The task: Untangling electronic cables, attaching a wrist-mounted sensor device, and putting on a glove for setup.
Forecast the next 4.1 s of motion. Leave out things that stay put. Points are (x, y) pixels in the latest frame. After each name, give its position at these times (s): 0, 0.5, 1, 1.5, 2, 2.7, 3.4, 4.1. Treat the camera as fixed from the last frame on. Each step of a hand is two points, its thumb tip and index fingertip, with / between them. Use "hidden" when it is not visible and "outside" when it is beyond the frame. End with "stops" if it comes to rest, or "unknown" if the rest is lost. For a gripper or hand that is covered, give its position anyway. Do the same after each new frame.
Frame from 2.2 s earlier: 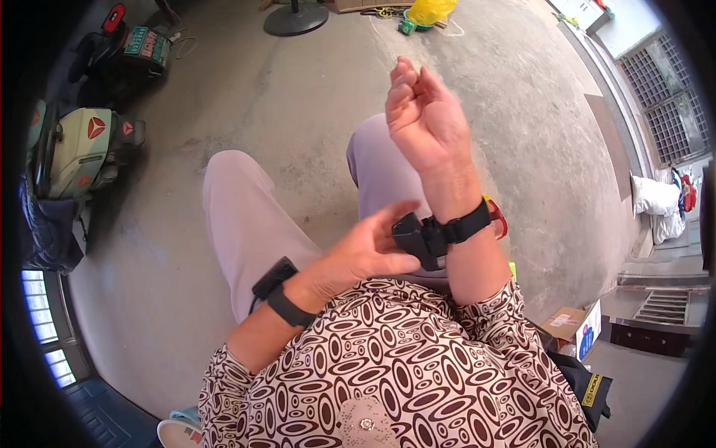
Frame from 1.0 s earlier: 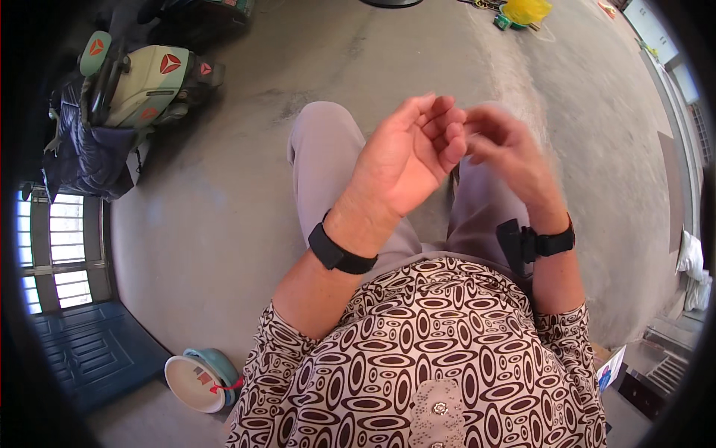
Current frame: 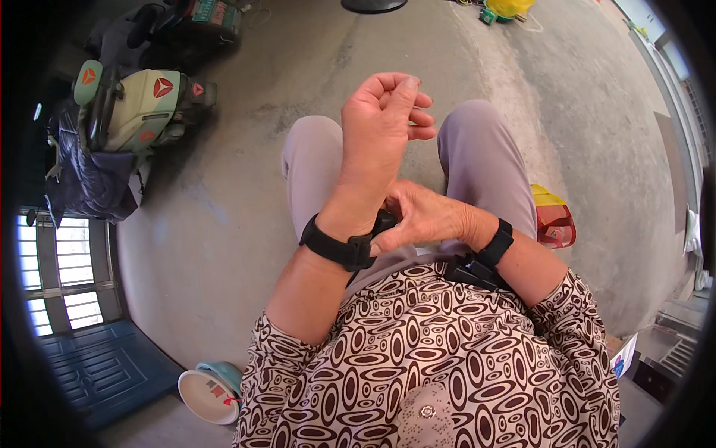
light teal work glove: hidden hidden hidden hidden (535, 224) (535, 224) (518, 216) (548, 147)
left hand: (412, 78)/(417, 83) (422, 97)/(419, 88) (382, 150)/(388, 154) (392, 200)/(394, 199) (409, 218)/(409, 218) (424, 211)/(425, 210) (407, 222)/(408, 221) (457, 178)/(457, 170)
right hand: (373, 252)/(357, 227) (342, 261)/(326, 238) (392, 210)/(381, 205) (600, 167)/(583, 158) (568, 313)/(565, 313) (552, 301)/(550, 299) (490, 223)/(496, 223) (554, 204)/(559, 195)

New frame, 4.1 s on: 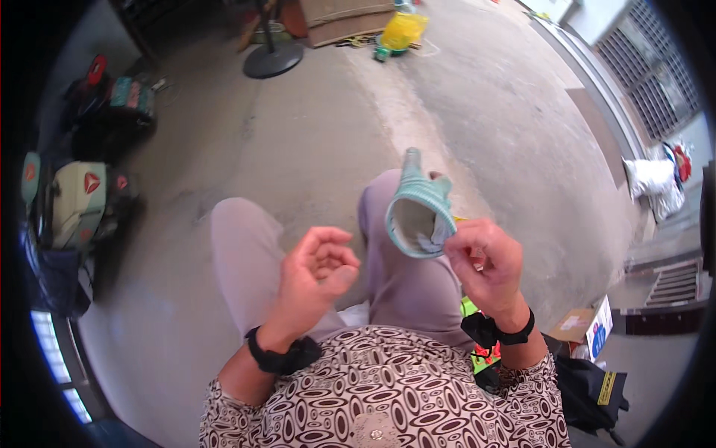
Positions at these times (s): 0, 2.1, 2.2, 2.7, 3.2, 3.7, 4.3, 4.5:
light teal work glove: (421, 208) (342, 262) (344, 264) (527, 285) (507, 312) (516, 300) (505, 323) (505, 323)
left hand: (347, 254)/(348, 244) (376, 315)/(365, 313) (382, 325)/(370, 323) (367, 301)/(370, 291) (355, 275)/(356, 268) (353, 275)/(352, 270) stops
right hand: (452, 247)/(453, 240) (312, 281)/(288, 256) (300, 258)/(281, 233) (498, 258)/(487, 239) (492, 294)/(510, 298) (503, 285)/(524, 288) (493, 309)/(491, 308) (492, 308)/(490, 307)

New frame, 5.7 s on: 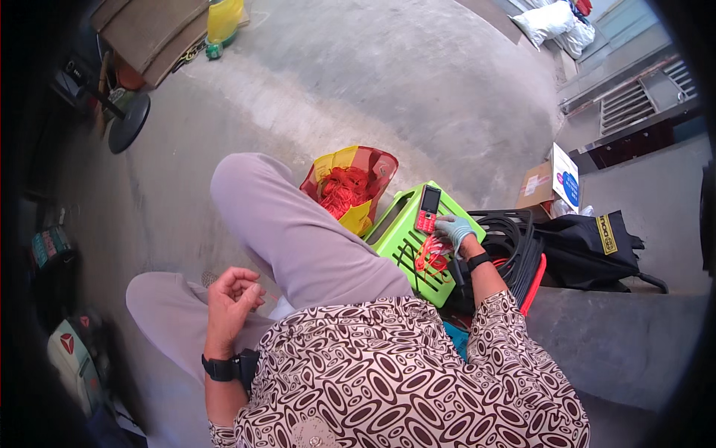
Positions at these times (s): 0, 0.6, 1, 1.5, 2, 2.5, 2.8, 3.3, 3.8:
light teal work glove: (454, 230) (481, 237) (510, 269) (497, 275) (507, 276) (503, 264) (516, 242) (492, 218) (259, 304)
black plastic frame: hidden hidden hidden hidden (499, 246) (498, 231) (505, 196) (472, 118) (148, 309)
left hand: (256, 285)/(255, 279) (248, 284)/(246, 278) (243, 276)/(242, 272) (238, 273)/(237, 271) (240, 272)/(239, 270) (240, 275)/(240, 271) (240, 276)/(239, 273) (167, 273)/(171, 264) (140, 291)/(151, 262)
right hand: (434, 223)/(434, 222) (465, 220)/(465, 217) (508, 253)/(514, 253) (491, 262)/(505, 259) (498, 267)/(513, 261) (496, 249)/(497, 248) (512, 223)/(516, 217) (496, 174)/(483, 138) (223, 324)/(224, 326)

